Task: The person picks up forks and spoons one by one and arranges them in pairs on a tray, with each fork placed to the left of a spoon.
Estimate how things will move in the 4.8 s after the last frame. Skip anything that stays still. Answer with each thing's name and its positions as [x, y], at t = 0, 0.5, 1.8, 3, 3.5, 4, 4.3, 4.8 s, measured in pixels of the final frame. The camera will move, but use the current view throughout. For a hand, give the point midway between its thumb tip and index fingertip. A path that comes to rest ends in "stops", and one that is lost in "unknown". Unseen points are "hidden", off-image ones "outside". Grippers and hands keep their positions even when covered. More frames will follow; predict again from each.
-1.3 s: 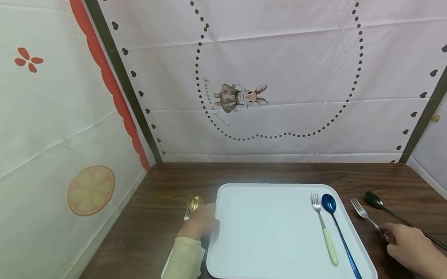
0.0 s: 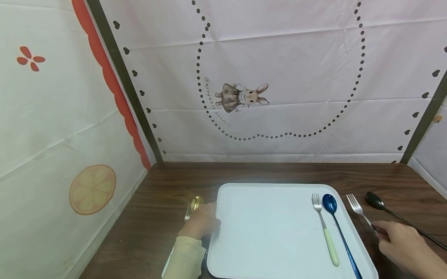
pink-handled fork: [372, 226] [369, 226] [356, 225] [347, 224] [341, 224] [335, 223] [330, 222] [324, 223]
right hand: [367, 230] [362, 228] [350, 226] [338, 228] [329, 224] [324, 222] [319, 222] [312, 223]

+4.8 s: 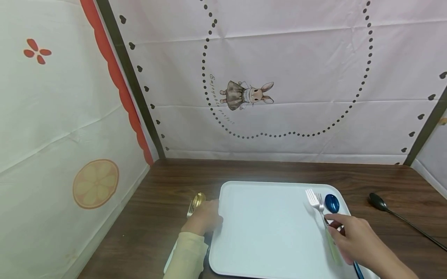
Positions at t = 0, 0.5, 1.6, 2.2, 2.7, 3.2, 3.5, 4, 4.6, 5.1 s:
pink-handled fork: [327, 222] [320, 224] [301, 231] [292, 231] [288, 232] [288, 232] [287, 231] [283, 229] [280, 226] [279, 226]
right hand: [315, 222] [307, 223] [287, 227] [280, 226] [278, 233] [283, 251] [283, 256] [275, 257] [269, 258] [269, 257]

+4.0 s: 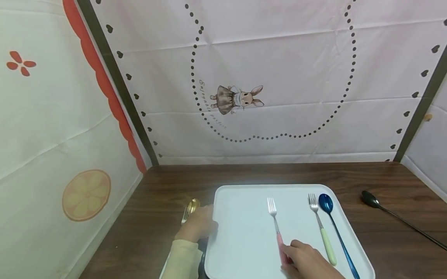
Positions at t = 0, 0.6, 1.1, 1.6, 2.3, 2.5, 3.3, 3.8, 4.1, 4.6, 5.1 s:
right hand: [271, 261] [265, 262] [265, 261] [265, 262] [275, 258] [278, 259] [286, 255] [291, 254] [295, 252] [302, 250] [308, 247]

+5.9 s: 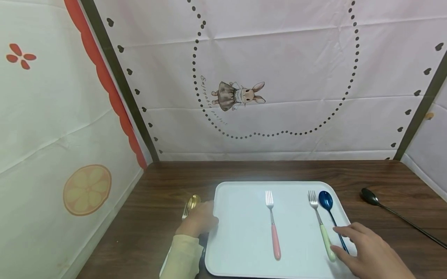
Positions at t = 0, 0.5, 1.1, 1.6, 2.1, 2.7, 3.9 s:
right hand: [321, 241] [328, 240] [336, 240] [344, 236] [349, 233] [355, 229] [377, 222]

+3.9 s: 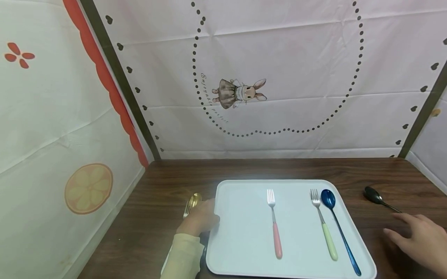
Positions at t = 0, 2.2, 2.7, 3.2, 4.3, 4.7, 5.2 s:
long black spoon: [400, 212] hidden hidden [392, 229] [381, 228] [377, 227] [373, 228]

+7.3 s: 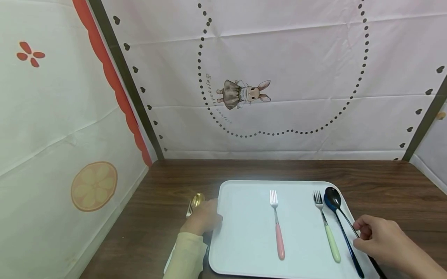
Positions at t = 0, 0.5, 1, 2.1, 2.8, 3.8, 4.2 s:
long black spoon: [354, 229] [349, 230] [340, 229] [328, 231] [320, 233] [310, 232] [310, 233]
right hand: [344, 233] [338, 234] [330, 234] [317, 235] [309, 236] [301, 237] [300, 237]

